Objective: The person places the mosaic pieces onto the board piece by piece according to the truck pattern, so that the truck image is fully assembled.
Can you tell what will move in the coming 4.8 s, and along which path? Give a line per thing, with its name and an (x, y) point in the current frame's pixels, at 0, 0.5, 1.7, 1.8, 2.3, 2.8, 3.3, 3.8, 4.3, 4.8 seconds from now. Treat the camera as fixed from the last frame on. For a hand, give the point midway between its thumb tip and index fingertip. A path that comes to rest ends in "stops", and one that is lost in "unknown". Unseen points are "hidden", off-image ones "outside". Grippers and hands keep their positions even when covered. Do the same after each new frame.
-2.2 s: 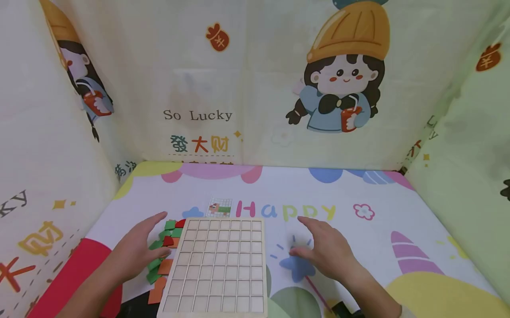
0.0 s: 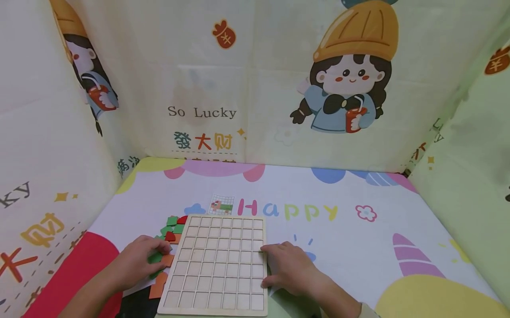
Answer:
orange square mosaic tile: (167, 261) (168, 258) (181, 267) (181, 267) (182, 268) (182, 268) (182, 268) (182, 268) (185, 267) (186, 266)
left hand: (166, 266) (166, 264) (180, 273) (180, 273) (184, 275) (186, 275) (186, 275) (186, 275) (190, 275) (182, 266)

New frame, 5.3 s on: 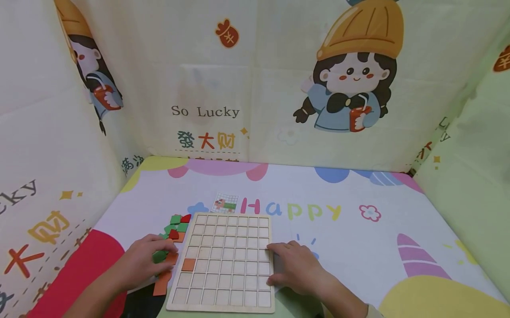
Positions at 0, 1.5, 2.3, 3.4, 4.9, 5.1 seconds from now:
orange square mosaic tile: (171, 258) (172, 258) (187, 256) (202, 263) stops
left hand: (173, 266) (173, 266) (190, 264) (205, 268) stops

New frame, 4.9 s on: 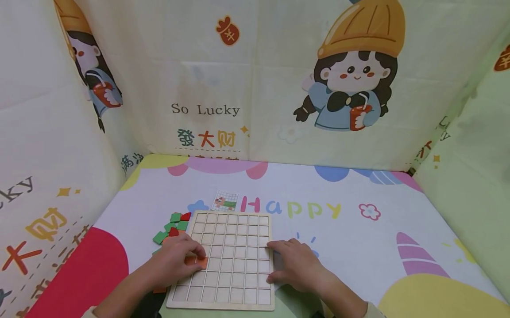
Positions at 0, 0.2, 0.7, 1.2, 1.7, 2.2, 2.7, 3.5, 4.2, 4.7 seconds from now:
left hand: (203, 268) (203, 268) (192, 257) (176, 251) (177, 249) (178, 249) (177, 251) (178, 256) (179, 245) (179, 243)

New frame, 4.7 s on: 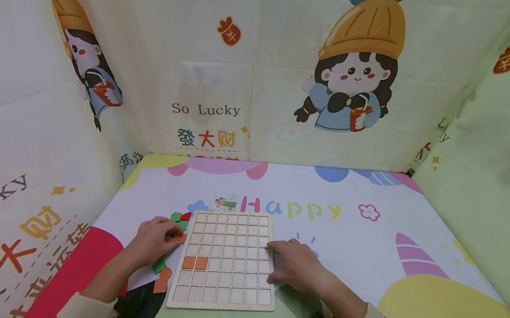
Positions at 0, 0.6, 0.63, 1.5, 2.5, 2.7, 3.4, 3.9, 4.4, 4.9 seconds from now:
orange square mosaic tile: (181, 238) (180, 238) (180, 238) (184, 236) (206, 253) (209, 256) (215, 261) stops
left hand: (180, 243) (180, 243) (180, 243) (183, 242) (207, 255) (211, 258) (218, 265) stops

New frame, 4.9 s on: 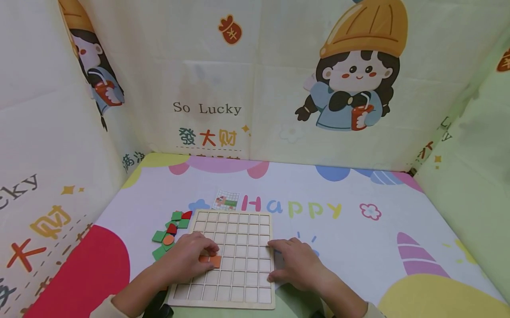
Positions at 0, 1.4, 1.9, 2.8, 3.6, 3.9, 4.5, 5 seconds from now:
orange square mosaic tile: (162, 285) (162, 285) (162, 285) (161, 285) (165, 272) (165, 267) (164, 264) (167, 260)
left hand: (216, 264) (202, 259) (184, 261) (168, 274) (173, 268) (173, 262) (165, 269) (166, 267)

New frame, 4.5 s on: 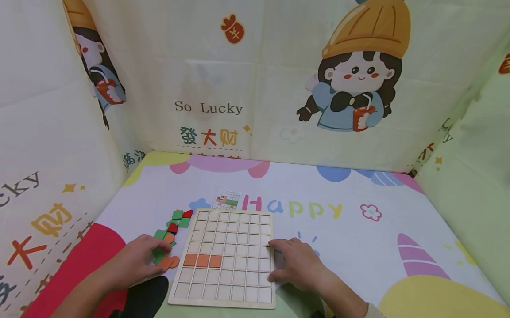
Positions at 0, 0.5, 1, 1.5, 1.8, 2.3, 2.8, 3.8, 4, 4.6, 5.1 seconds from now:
orange square mosaic tile: (165, 263) (167, 259) (170, 257) (177, 251) (188, 246) (203, 245) (212, 245) (218, 248) stops
left hand: (166, 268) (166, 266) (169, 263) (176, 257) (187, 253) (202, 249) (213, 249) (218, 250) stops

